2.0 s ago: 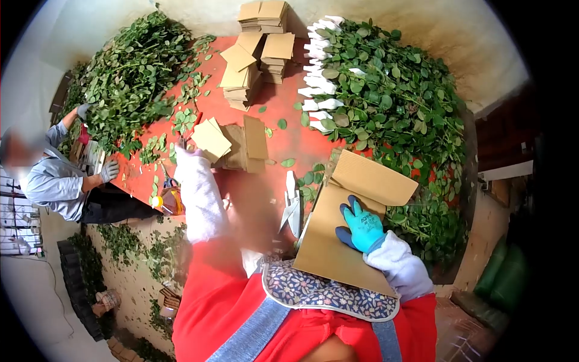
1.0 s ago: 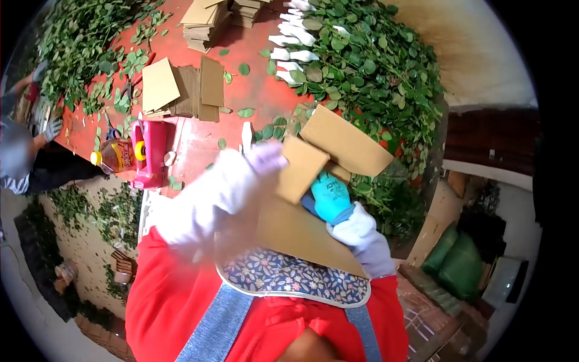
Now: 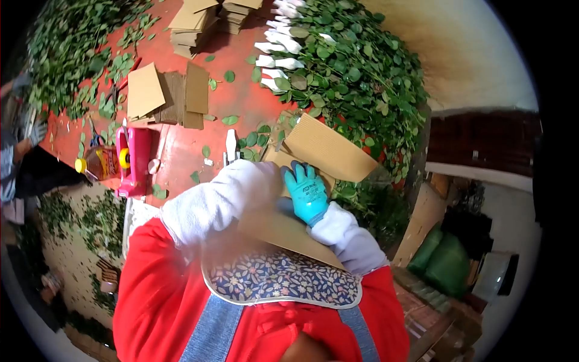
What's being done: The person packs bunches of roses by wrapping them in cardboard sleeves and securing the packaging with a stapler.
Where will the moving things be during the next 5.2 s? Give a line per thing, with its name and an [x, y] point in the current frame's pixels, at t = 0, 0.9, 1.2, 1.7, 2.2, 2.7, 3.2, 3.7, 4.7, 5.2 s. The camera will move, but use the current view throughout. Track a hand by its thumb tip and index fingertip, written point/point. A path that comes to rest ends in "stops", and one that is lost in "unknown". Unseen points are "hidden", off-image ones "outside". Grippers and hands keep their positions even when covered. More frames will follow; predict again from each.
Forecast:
small cardboard separator: [281, 176] [288, 167] [290, 171] [293, 176] stops
single leafy rose: hidden hidden hidden [368, 54] [326, 206] [322, 219] [325, 211] stops
small bunch of leafy roses: hidden hidden hidden hidden hidden hidden [362, 58] [313, 77] [314, 96] [419, 83]
left hand: [269, 197]/[261, 176] [280, 194]/[276, 167] [285, 195]/[287, 170] [275, 190]/[280, 167] [277, 174]/[282, 173] [268, 202]/[274, 168] [271, 203]/[279, 169] [271, 203]/[279, 170] [277, 182]/[278, 173] [271, 200]/[266, 171]
right hand: [286, 195]/[287, 168] [283, 200]/[291, 174] [316, 172]/[321, 157] [386, 80]/[382, 71] [376, 210]/[372, 206] [355, 226]/[354, 213] [378, 69]/[376, 69] [334, 82]/[329, 72] [334, 107]/[336, 89] [419, 114]/[416, 105]

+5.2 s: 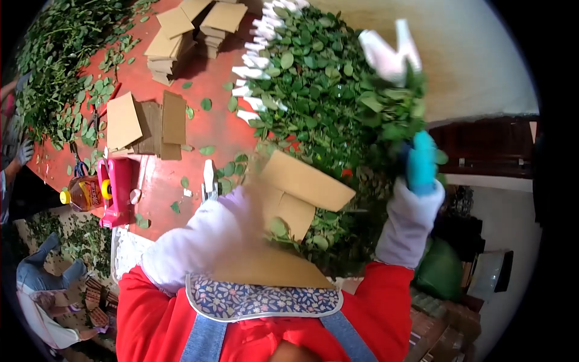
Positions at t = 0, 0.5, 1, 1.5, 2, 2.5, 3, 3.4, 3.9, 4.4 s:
small bunch of leafy roses: [400, 107] [292, 225] [292, 224] [314, 221] [296, 221] [295, 220] [306, 234] stops
single leafy rose: hidden hidden hidden hidden hidden hidden [328, 128] [309, 124] [315, 205] [305, 214]
left hand: [249, 232]/[243, 203] [247, 230]/[244, 199] [262, 224]/[266, 204] [257, 226]/[271, 202] [256, 228]/[270, 209] [259, 228]/[269, 209] [258, 227]/[269, 210] [258, 230]/[267, 212] stops
right hand: [399, 139]/[396, 129] [309, 231]/[307, 227] [310, 235]/[305, 220] [344, 235]/[343, 211] [323, 222]/[317, 209] [309, 229]/[309, 216] [363, 159]/[366, 153] [335, 137]/[333, 133] [363, 211]/[360, 201] [294, 223]/[303, 206]

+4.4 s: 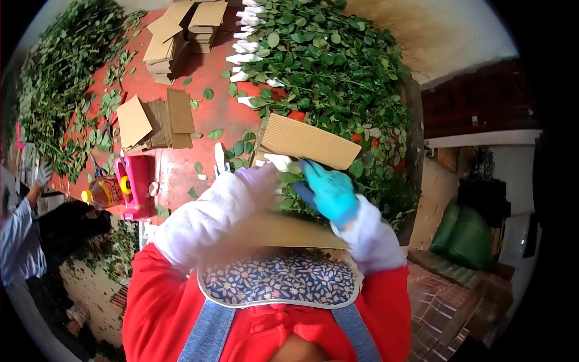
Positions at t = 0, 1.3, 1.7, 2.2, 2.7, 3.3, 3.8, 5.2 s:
single leafy rose: [310, 172] [299, 176] [298, 178] [297, 179] [301, 169] stops
left hand: [271, 199]/[275, 182] [245, 152]/[252, 155] [256, 166]/[256, 168] [254, 190]/[248, 191] [194, 214]/[190, 211] [251, 201]/[254, 195] [201, 208]/[206, 197] [262, 205]/[273, 192]
right hand: [303, 184]/[309, 166] [298, 177]/[298, 165] [292, 189]/[293, 181] [296, 199]/[295, 194] [297, 196]/[297, 189] [277, 208]/[285, 207] [285, 206]/[285, 207] [301, 173]/[305, 169]

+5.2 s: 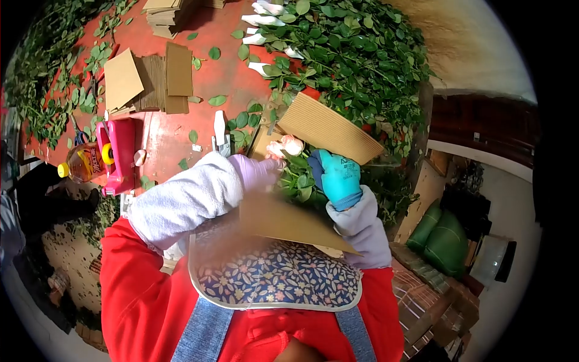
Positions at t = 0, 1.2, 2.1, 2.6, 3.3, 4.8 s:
single leafy rose: [317, 156] [303, 161] [308, 154] [305, 156] [307, 157] [312, 154]
left hand: [263, 188]/[277, 176] [264, 182]/[287, 169] [264, 186]/[289, 173] [258, 187]/[279, 167] [259, 188]/[281, 165] [264, 148]/[266, 155]
right hand: [314, 161]/[318, 157] [299, 165]/[296, 149] [308, 153]/[307, 136] [306, 157]/[301, 136] [305, 161]/[306, 140] [297, 170]/[299, 153]

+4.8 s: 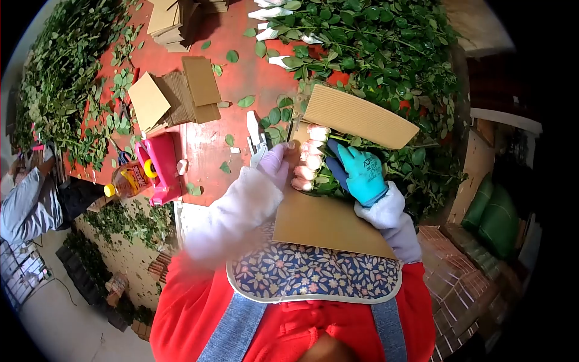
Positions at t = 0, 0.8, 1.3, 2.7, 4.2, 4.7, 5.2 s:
corrugated cardboard sleeve: [337, 172] [337, 172] [337, 172] [337, 172] [337, 172] [337, 172] [364, 173]
left hand: [294, 143]/[297, 151] [262, 163]/[265, 150] [277, 165]/[273, 159] [312, 175]/[307, 164] [315, 170]/[322, 155] [307, 176]/[328, 141] [305, 156]/[319, 140]
right hand: [332, 161]/[333, 144] [334, 179]/[332, 165] [326, 182]/[336, 181] [330, 185]/[327, 183] [340, 147]/[344, 138] [337, 142]/[338, 131] [392, 251]/[391, 230]

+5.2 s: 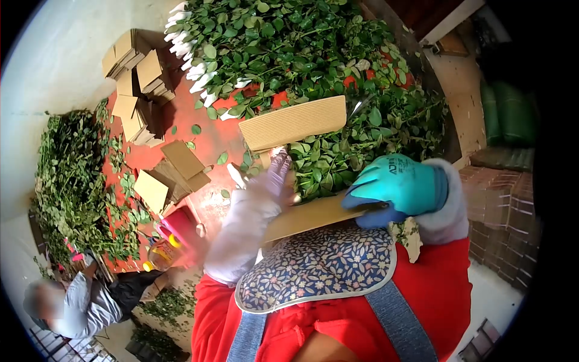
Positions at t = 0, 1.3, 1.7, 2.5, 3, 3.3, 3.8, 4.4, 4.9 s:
small cardboard separator: [150, 191] [150, 191] [147, 197] [302, 169] [292, 178] [283, 183] [278, 183] [285, 173] [292, 170]
corrugated cardboard sleeve: [303, 172] [290, 175] [292, 173] [302, 170] [302, 171] [297, 175] [302, 174] [305, 170] [308, 169]
left hand: [282, 180]/[285, 161] [161, 189]/[139, 192] [146, 202]/[126, 206] [287, 181]/[283, 173] [279, 185]/[274, 179] [264, 186]/[252, 185] [268, 197]/[259, 194] [294, 196]/[286, 159] [296, 201]/[287, 163]
right hand: [369, 225]/[355, 206] [295, 179]/[282, 163] [295, 177]/[283, 162] [315, 182]/[299, 168] [298, 202]/[283, 172] [299, 202]/[283, 171] [300, 200]/[288, 167] [303, 197]/[294, 166] [314, 224]/[300, 204]

